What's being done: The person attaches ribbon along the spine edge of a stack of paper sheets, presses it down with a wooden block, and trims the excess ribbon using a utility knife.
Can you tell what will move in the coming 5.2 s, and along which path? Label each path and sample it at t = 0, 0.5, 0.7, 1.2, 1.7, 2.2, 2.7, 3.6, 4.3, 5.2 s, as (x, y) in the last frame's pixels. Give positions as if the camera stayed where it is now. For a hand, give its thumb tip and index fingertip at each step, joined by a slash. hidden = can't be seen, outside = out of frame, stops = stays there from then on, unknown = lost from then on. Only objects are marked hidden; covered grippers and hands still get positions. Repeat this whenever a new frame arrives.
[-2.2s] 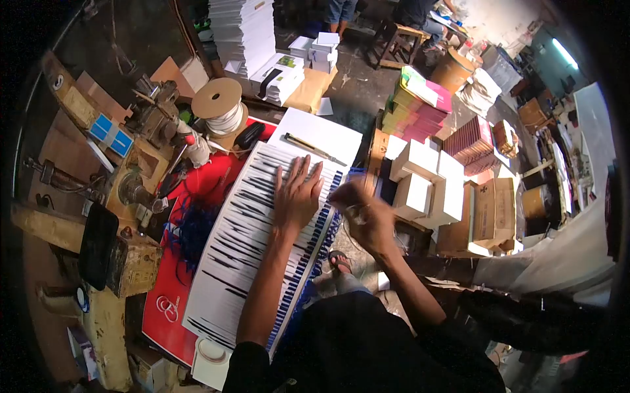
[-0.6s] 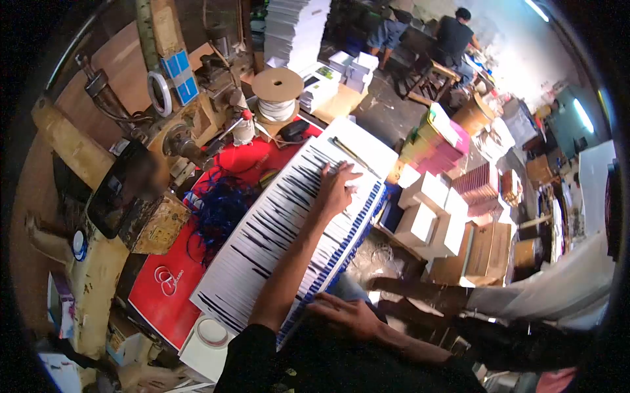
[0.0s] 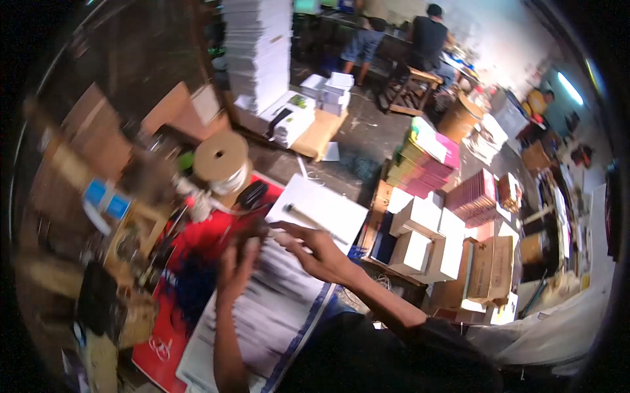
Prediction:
dark wooden block: (251, 234) (216, 237) (216, 239) (241, 236) stops
beige utility knife: (315, 222) (302, 217) (329, 177) (364, 188) (367, 268) (360, 263) (350, 266) (354, 265) (350, 268) (354, 271)
left hand: (255, 242)/(251, 228) (218, 241)/(211, 224) (211, 246)/(200, 230) (306, 261)/(298, 231) (312, 273)/(307, 239) (311, 276)/(314, 248) (313, 276)/(314, 248) (312, 277)/(313, 249) (313, 283)/(311, 254) (314, 285)/(311, 252)
right hand: (279, 239)/(276, 234) (296, 221)/(293, 212) (326, 176)/(329, 173) (370, 203)/(355, 213) (382, 280)/(375, 272) (371, 277)/(367, 265) (362, 278)/(350, 258) (372, 270)/(369, 271) (368, 279)/(350, 257) (374, 280)/(361, 266)

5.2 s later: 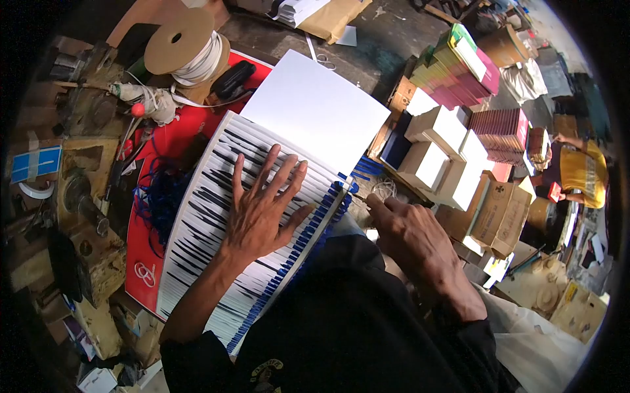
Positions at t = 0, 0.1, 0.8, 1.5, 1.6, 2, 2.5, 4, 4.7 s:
beige utility knife: (360, 198) (362, 199) (377, 212) (351, 200) (357, 204) (357, 204) (356, 211) (355, 213) (353, 216)
left hand: (303, 211)/(303, 165) (303, 210)/(303, 165) (302, 214)/(298, 169) (304, 217)/(300, 171) (305, 217)/(299, 171) (304, 217)/(298, 171) (303, 227)/(299, 181) (307, 226)/(297, 178) (304, 234)/(296, 187)
right hand: (386, 221)/(371, 195) (387, 221)/(372, 196) (400, 232)/(390, 215) (379, 224)/(358, 196) (385, 227)/(366, 201) (382, 224)/(366, 200) (385, 241)/(365, 204) (377, 231)/(367, 210) (375, 241)/(355, 208)

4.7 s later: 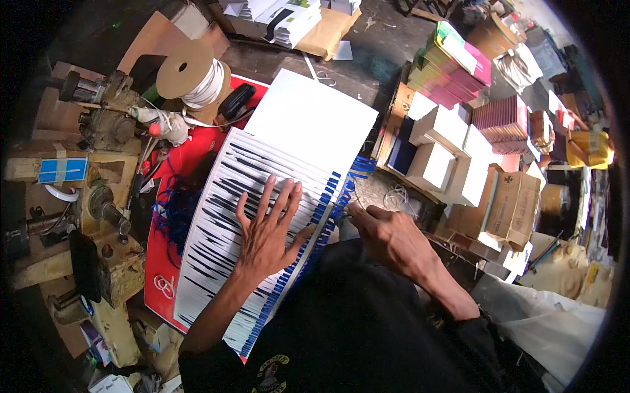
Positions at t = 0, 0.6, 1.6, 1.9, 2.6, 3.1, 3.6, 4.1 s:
beige utility knife: (348, 207) (356, 199) (377, 219) (339, 214) (358, 217) (342, 180) (234, 245) hidden
left hand: (307, 230)/(296, 188) (310, 229)/(295, 187) (305, 234)/(294, 193) (307, 235)/(294, 192) (307, 237)/(293, 192) (289, 237)/(269, 203) unknown
right hand: (373, 230)/(350, 199) (369, 226)/(351, 203) (390, 236)/(382, 226) (363, 231)/(339, 205) (380, 240)/(364, 220) (370, 219)/(348, 177) (265, 241)/(232, 240) unknown

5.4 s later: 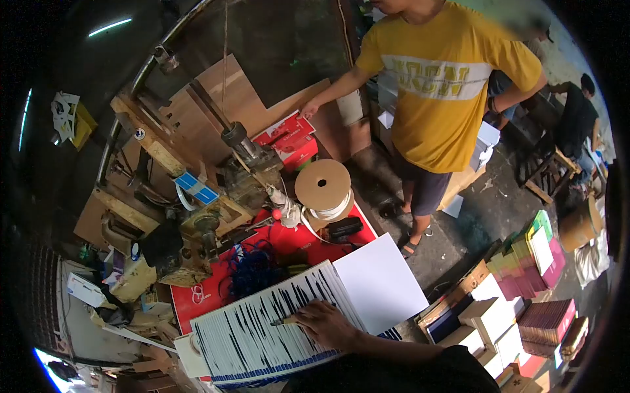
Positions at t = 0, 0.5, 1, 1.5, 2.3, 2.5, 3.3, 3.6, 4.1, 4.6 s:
beige utility knife: (287, 320) (288, 317) (286, 313) (340, 300) (351, 359) (348, 357) (348, 357) (348, 358) (348, 359) (355, 373)
left hand: outside/(102, 379) outside outside outside (330, 342)/(340, 313) (331, 344)/(341, 313) (332, 344)/(343, 313) (332, 336)/(344, 313) stops
right hand: (302, 329)/(294, 317) (301, 328)/(290, 318) (298, 316)/(289, 310) (349, 321)/(345, 304) (345, 381)/(356, 364) (348, 375)/(351, 360) (347, 385)/(352, 359) (347, 387)/(352, 360) (347, 387)/(354, 361) outside/(361, 373)

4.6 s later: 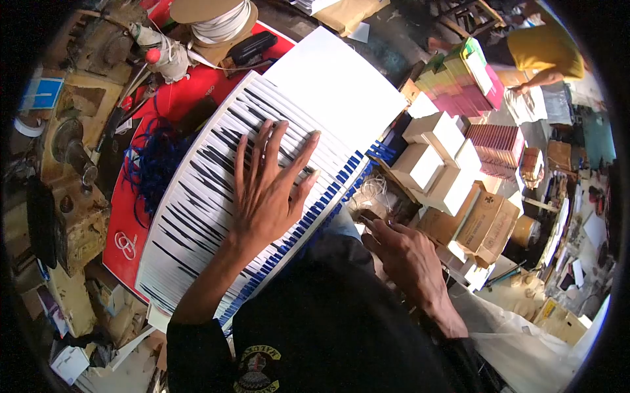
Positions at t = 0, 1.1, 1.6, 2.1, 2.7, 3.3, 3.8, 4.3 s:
beige utility knife: (366, 220) (344, 205) (365, 229) (339, 209) (342, 211) (338, 218) (340, 218) (340, 228)
left hand: (308, 178)/(311, 135) (313, 194)/(304, 136) (305, 185)/(303, 136) (310, 199)/(300, 144) (304, 193)/(301, 143) (311, 208)/(296, 157) (309, 205)/(297, 157) (305, 205)/(295, 157)
right hand: (386, 247)/(375, 216) (367, 246)/(357, 204) (383, 253)/(377, 220) (361, 247)/(351, 210) (364, 251)/(355, 211) (357, 258)/(347, 216) (362, 257)/(348, 216) (360, 252)/(353, 224)

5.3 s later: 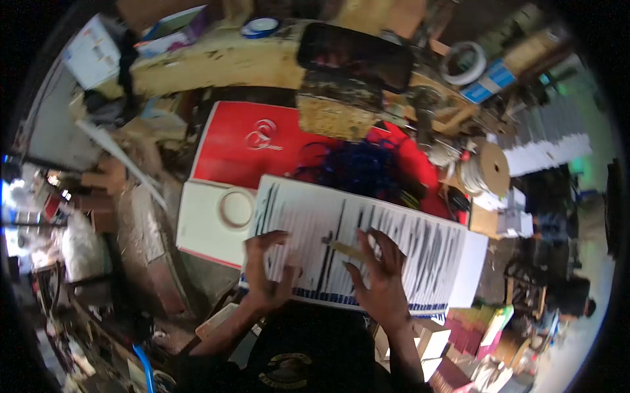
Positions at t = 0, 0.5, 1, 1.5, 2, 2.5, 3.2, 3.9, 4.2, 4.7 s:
beige utility knife: (346, 250) (360, 250) (363, 254) (363, 254) (363, 254) (363, 254) (381, 243) (468, 266) (466, 260) (466, 260)
yellow utility knife: hidden (424, 193) (422, 188) (421, 185) (430, 257) (413, 298) (414, 345) (423, 348) (423, 334) (418, 327)
left hand: (289, 258)/(284, 234) (394, 197)/(401, 193) (403, 202)/(406, 201) (411, 191)/(423, 179) (399, 305)/(424, 308) (417, 284)/(421, 277) (380, 253)/(389, 242) (466, 283)/(476, 278) (416, 302)/(440, 279) (413, 302)/(437, 279)
right hand: (354, 264)/(359, 231) (377, 280)/(382, 260) (404, 308)/(412, 293) (409, 312)/(413, 301) (436, 285)/(433, 261) (407, 311)/(413, 292) (412, 352)/(422, 340) (420, 354)/(430, 341) (406, 348)/(429, 333) (405, 342)/(421, 325)

